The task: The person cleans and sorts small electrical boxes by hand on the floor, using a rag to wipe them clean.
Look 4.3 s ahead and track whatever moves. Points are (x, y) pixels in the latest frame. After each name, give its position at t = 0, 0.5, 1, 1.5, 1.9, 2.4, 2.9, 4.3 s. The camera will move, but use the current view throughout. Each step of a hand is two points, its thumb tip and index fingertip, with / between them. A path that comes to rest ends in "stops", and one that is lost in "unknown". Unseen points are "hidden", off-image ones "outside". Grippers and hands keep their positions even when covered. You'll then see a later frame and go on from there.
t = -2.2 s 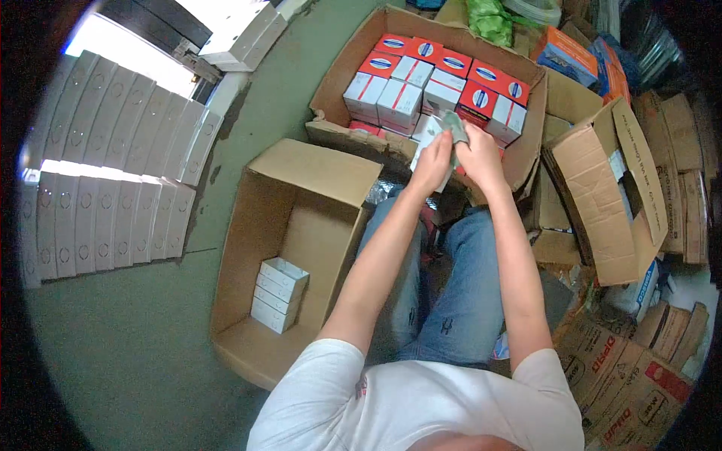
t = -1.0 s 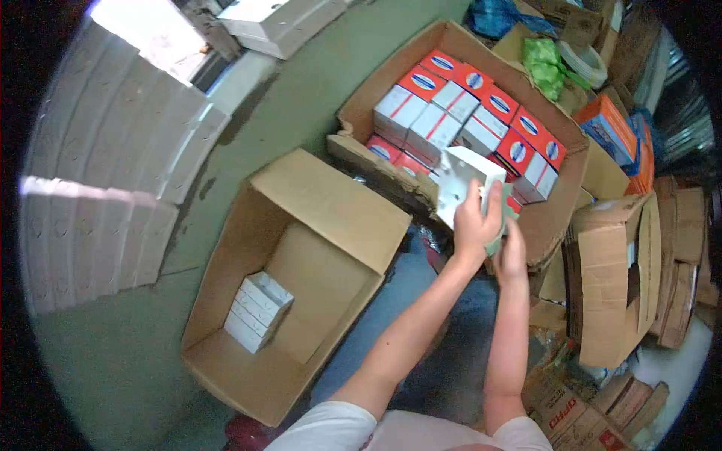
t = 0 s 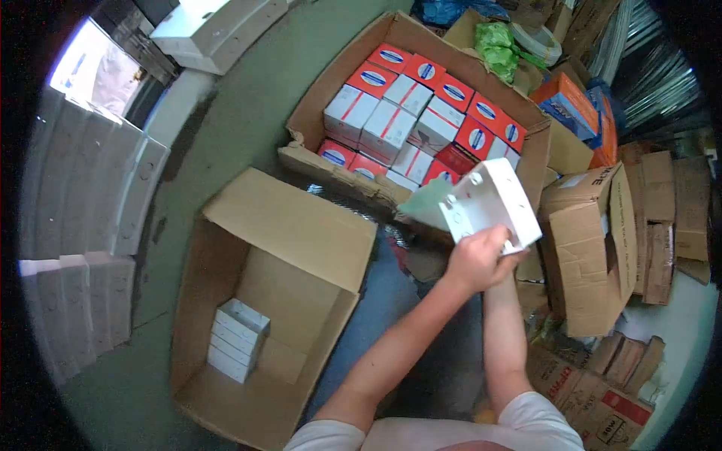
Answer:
white plastic electrical box: (491, 205) (438, 168) (448, 216) (463, 222) (445, 219) (442, 222) (453, 214) (452, 218)
grey-green rag: (426, 203) (405, 217) hidden hidden hidden (461, 240) (470, 229) (460, 234)
left hand: (519, 251)/(506, 240) (469, 189)/(459, 183) (444, 197)/(453, 193) (433, 188)/(465, 193) (406, 192)/(428, 194) (443, 238)/(403, 202) (464, 246)/(437, 207) (450, 236)/(432, 216)
right hand: (472, 215)/(453, 215) (456, 203)/(435, 205) (442, 196)/(425, 203) (477, 182)/(461, 183) (472, 188)/(449, 185) (465, 213)/(449, 212) (479, 207)/(462, 199) (476, 222)/(480, 203)

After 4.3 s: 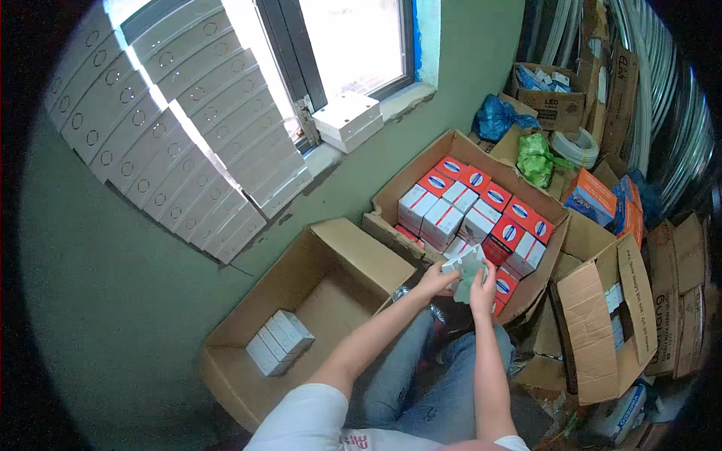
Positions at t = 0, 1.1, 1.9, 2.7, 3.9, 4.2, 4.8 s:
white plastic electrical box: (464, 266) (457, 257) (468, 257) (463, 263) (385, 115) (357, 99) (356, 100)
grey-green rag: (469, 278) (454, 290) (467, 286) (479, 267) (487, 274) (488, 271) (481, 263)
left hand: (459, 274)/(452, 266) (453, 267)/(447, 258) (462, 274)/(452, 255) (455, 269)/(448, 253) (380, 158)/(382, 129) (351, 127)/(357, 103) (351, 121)/(339, 99)
right hand: (480, 269)/(485, 259) (457, 274)/(456, 265) (477, 278)/(481, 271) (474, 271)/(480, 261) (499, 264)/(490, 264) (487, 260)/(484, 262) (474, 265)/(474, 262)

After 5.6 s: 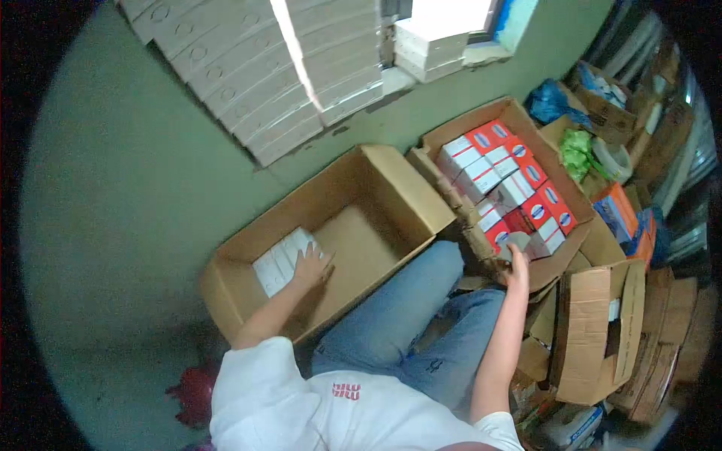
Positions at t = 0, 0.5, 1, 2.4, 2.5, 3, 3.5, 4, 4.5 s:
grey-green rag: (514, 242) (513, 244) (520, 236) (514, 229) (517, 219) (525, 219) (516, 216) (528, 213) (519, 212)
white plastic electrical box: (309, 247) (316, 244) (470, 152) (535, 211) (533, 209) (526, 217) (533, 202) (509, 198) (503, 206)
left hand: (323, 272)/(328, 256) (322, 269)/(325, 264) (398, 166)/(408, 125) (497, 203)/(501, 212) (499, 202)/(503, 211) (502, 201)/(508, 218) (501, 197)/(510, 212) (508, 208)/(509, 208) (517, 201)/(504, 220)
right hand: (509, 243)/(508, 243) (524, 239)/(524, 238) (532, 232)/(525, 226) (508, 235)/(510, 232) (514, 228)/(515, 226) (518, 227)/(520, 226) (513, 224)/(514, 222) (514, 212)/(527, 214) (528, 211)/(515, 213)

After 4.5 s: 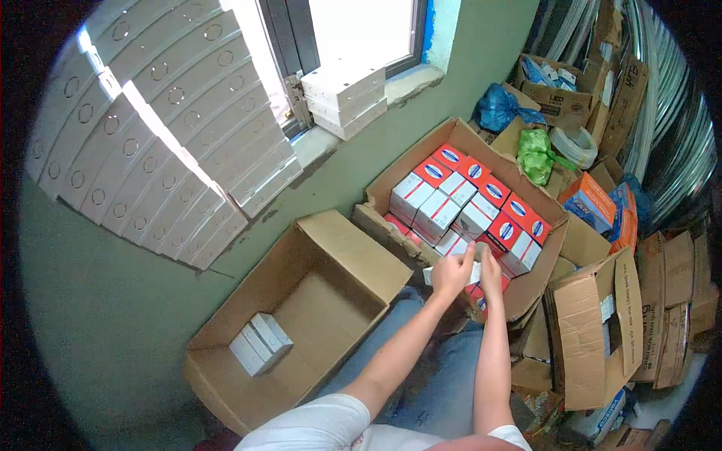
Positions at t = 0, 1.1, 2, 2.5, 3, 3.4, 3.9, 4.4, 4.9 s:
grey-green rag: (481, 250) hidden (482, 245) (482, 246) (485, 245) (470, 252) (505, 250) (502, 255) (488, 260)
white plastic electrical box: (449, 273) (477, 271) (466, 267) (464, 266) (463, 264) (480, 263) (479, 273) (482, 283) (470, 260)
left hand: (473, 246)/(464, 266) (490, 269)/(484, 278) (467, 240)/(475, 244) (462, 240)/(464, 262) (449, 238)/(457, 262) (449, 231)/(463, 251) (466, 234)/(472, 250) (489, 283)/(495, 274) (455, 239)/(457, 255)
right hand: (489, 248)/(477, 251) (497, 261)/(484, 263) (481, 256)/(480, 251) (487, 253)/(483, 249) (487, 252)/(484, 244) (473, 262)/(469, 255) (511, 255)/(500, 252) (506, 259)/(498, 254) (478, 272)/(482, 265)

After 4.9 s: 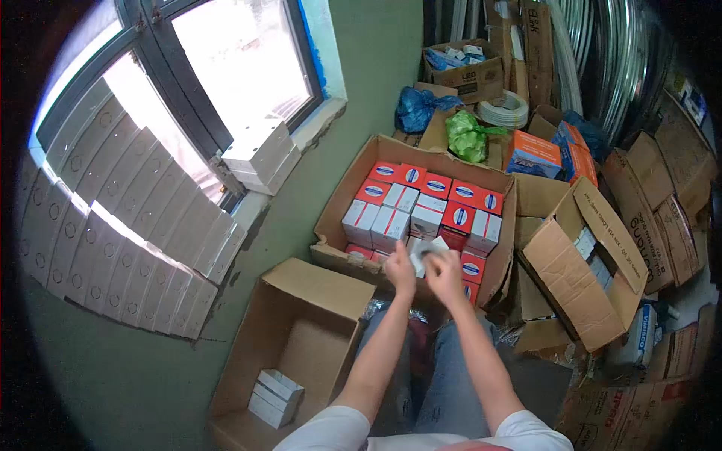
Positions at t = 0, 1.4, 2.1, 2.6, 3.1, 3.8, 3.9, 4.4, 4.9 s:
grey-green rag: (432, 249) (479, 251) (469, 250) (462, 254) (450, 257) (446, 277) (447, 274) (430, 263) (432, 255)
white plastic electrical box: (421, 256) (443, 274) (449, 296) (440, 279) (437, 269) (420, 265) (420, 264) (419, 263) (423, 255)
left hand: (398, 243)/(409, 256) (428, 246)/(436, 255) (456, 278)/(460, 281) (430, 255)/(431, 269) (422, 253)/(419, 267) (394, 253)/(407, 253) (391, 252)/(406, 250) (398, 252)/(420, 248) (411, 248)/(433, 258)
right hand: (427, 264)/(429, 256) (473, 255)/(477, 253) (473, 252)/(467, 251) (461, 264)/(462, 256) (449, 267)/(449, 259) (440, 280)/(444, 277) (438, 274)/(444, 271) (426, 282)/(427, 273) (430, 267)/(432, 263)

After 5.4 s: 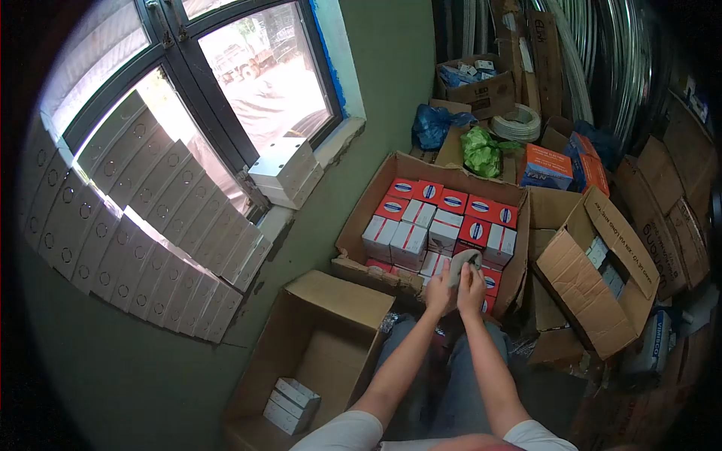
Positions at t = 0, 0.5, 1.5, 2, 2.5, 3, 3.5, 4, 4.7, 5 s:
grey-green rag: (464, 263) (471, 265) (442, 267) hidden hidden hidden hidden hidden (471, 257) (474, 255)
white plastic electrical box: (451, 289) (449, 285) (434, 273) (451, 273) (449, 269) (433, 269) (431, 269) (432, 271) (440, 269) (441, 257)
left hand: (446, 262)/(452, 280) (429, 264)/(438, 280) (414, 274)/(430, 271) (439, 245)/(439, 255) (279, 270)/(362, 304) (294, 262)/(362, 311) (200, 283)/(338, 347) (156, 433)/outside (447, 280)/(411, 252) (442, 261)/(434, 263)
right hand: (465, 266)/(465, 268) (480, 274)/(480, 280) (434, 283)/(432, 271) (477, 254)/(463, 257) (472, 255)/(453, 251) (456, 250)/(438, 249) (456, 251)/(436, 249) (458, 253)/(437, 251) (462, 249)/(461, 250) (468, 258)/(474, 248)

